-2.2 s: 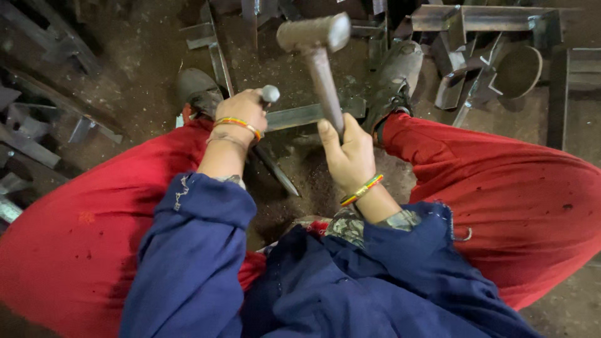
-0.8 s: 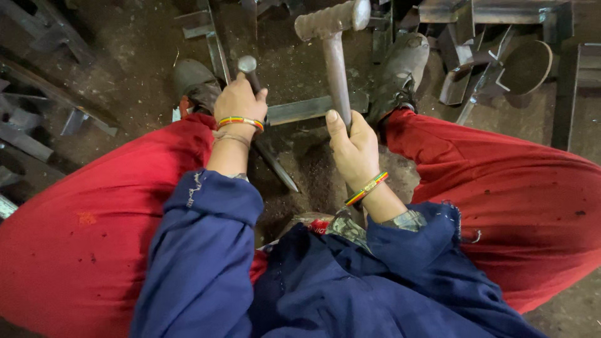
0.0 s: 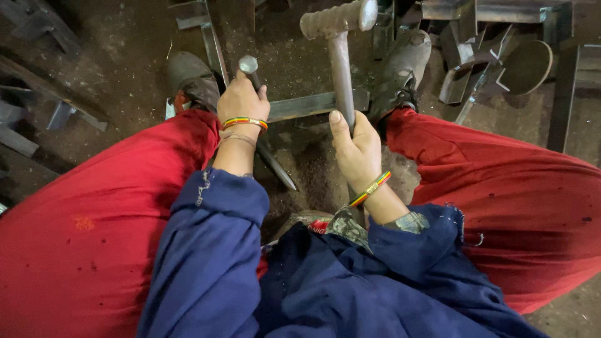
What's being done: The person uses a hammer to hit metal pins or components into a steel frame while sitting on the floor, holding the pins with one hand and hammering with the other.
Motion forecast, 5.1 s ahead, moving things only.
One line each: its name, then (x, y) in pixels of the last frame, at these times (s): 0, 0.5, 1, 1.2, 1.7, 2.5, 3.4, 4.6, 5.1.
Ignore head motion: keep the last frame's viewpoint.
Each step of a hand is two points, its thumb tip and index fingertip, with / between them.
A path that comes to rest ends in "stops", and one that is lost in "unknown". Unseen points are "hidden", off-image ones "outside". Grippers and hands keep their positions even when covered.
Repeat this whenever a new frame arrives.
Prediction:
steel hammer: (341, 70) (291, 98) (291, 94) (308, 75) (326, 65) (328, 77) (330, 74) (315, 74) (319, 69)
left hand: (263, 88)/(245, 78) (268, 93)/(248, 80) (266, 95)/(249, 88) (261, 94)/(243, 89) (263, 85)/(245, 77) (264, 80)/(247, 69) (268, 86)/(251, 74) (267, 95)/(252, 90) (269, 97)/(253, 95)
right hand: (334, 114)/(336, 127) (306, 127)/(324, 133) (303, 128)/(322, 134) (314, 119)/(330, 130) (324, 109)/(336, 125) (326, 114)/(340, 130) (328, 114)/(342, 131) (319, 116)/(337, 128) (321, 113)/(334, 126)

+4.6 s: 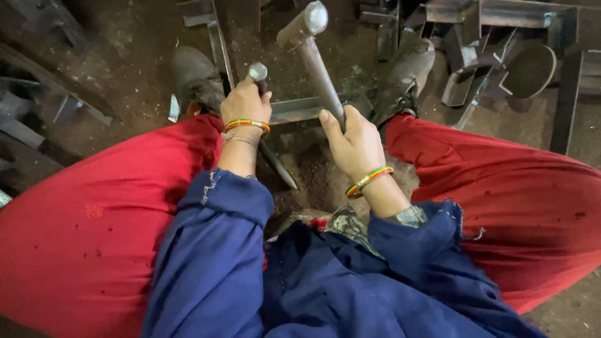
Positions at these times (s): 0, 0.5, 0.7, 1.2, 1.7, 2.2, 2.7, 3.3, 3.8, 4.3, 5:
steel hammer: (318, 73) (323, 69) (326, 70) (298, 105) (301, 102) outside outside outside (540, 101) (426, 110) (369, 123)
round steel chisel: (260, 84) (262, 85) (265, 89) (262, 92) (259, 86) (293, 84) (336, 94) (350, 98) (329, 115) (245, 199) (251, 171)
left hand: (269, 95)/(255, 89) (272, 96)/(255, 94) (274, 99)/(257, 90) (274, 100)/(259, 93) (271, 94)/(256, 92) (306, 87)/(297, 84) (348, 97)/(337, 91) (358, 103)/(355, 97) (344, 113)/(333, 108) (252, 180)/(260, 195) (259, 156)/(266, 163)
right hand: (322, 115)/(340, 127) (325, 112)/(337, 126) (325, 111)/(339, 126) (309, 131)/(326, 133) (311, 132)/(329, 139) (572, 91)/(530, 117) outside outside/(566, 144) (496, 134)/(483, 154) (402, 118)/(403, 129) (355, 137)/(357, 146)

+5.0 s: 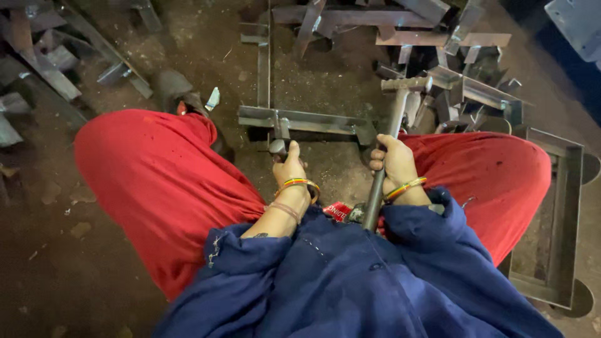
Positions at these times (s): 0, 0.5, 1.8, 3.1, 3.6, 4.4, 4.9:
steel hammer: (394, 127) (376, 113) (399, 120) (404, 128) (416, 116) (437, 120) (401, 107)
round steel chisel: (281, 154) (281, 156) (313, 170) (314, 172) (299, 167) (308, 166) (298, 161)
left hand: (293, 142)/(295, 151) (293, 147)/(294, 153) (326, 165)/(322, 169) (325, 167)/(321, 172) (311, 159)/(310, 166) (318, 158)/(316, 164) (307, 152)/(304, 158)
right hand: (381, 136)/(381, 143) (364, 126)/(366, 132) (383, 124)/(385, 132) (388, 135)/(388, 142) (398, 125)/(400, 133) (413, 131)/(418, 137) (382, 120)/(387, 127)

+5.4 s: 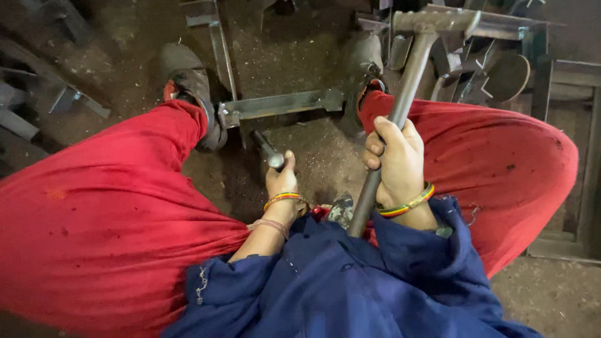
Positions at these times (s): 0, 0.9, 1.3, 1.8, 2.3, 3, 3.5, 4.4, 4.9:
steel hammer: (407, 94) (449, 90) (453, 87) (352, 94) (437, 80) (417, 92) (412, 97) (408, 69) (359, 94)
round steel chisel: (278, 164) (299, 73) (312, 72) (323, 76) (309, 65) (322, 73) (331, 81) (307, 86) (325, 87)
left hand: (289, 152)/(288, 158) (314, 59)/(312, 72) (330, 58)/(325, 70) (338, 70)/(331, 77) (326, 56)/(321, 65) (339, 64)/(331, 74) (346, 73)/(335, 82) (327, 70)/(319, 85) (341, 79)/(330, 83)
right hand: (380, 118)/(388, 125) (420, 119)/(422, 124) (420, 116)/(423, 120) (360, 119)/(374, 122) (407, 112)/(408, 120) (392, 113)/(396, 116) (378, 117)/(386, 124) (391, 101)/(393, 114) (361, 120)/(374, 128)

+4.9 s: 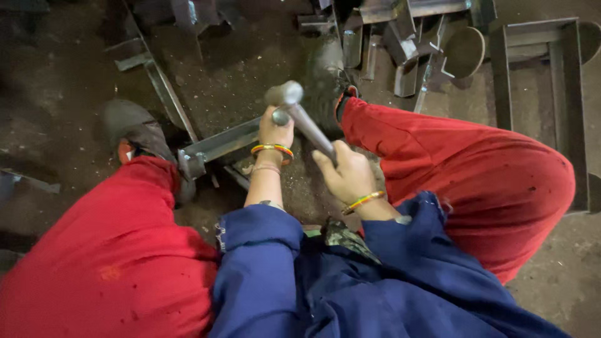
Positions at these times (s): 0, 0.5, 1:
steel hammer: (308, 129) (346, 99) (358, 105)
round steel chisel: (280, 118) (242, 114) (266, 95)
left hand: (293, 107)/(284, 112) (250, 91)/(254, 105) (281, 81)/(274, 89)
right hand: (317, 153)/(332, 156) (340, 136)/(346, 147) (340, 142)/(345, 143)

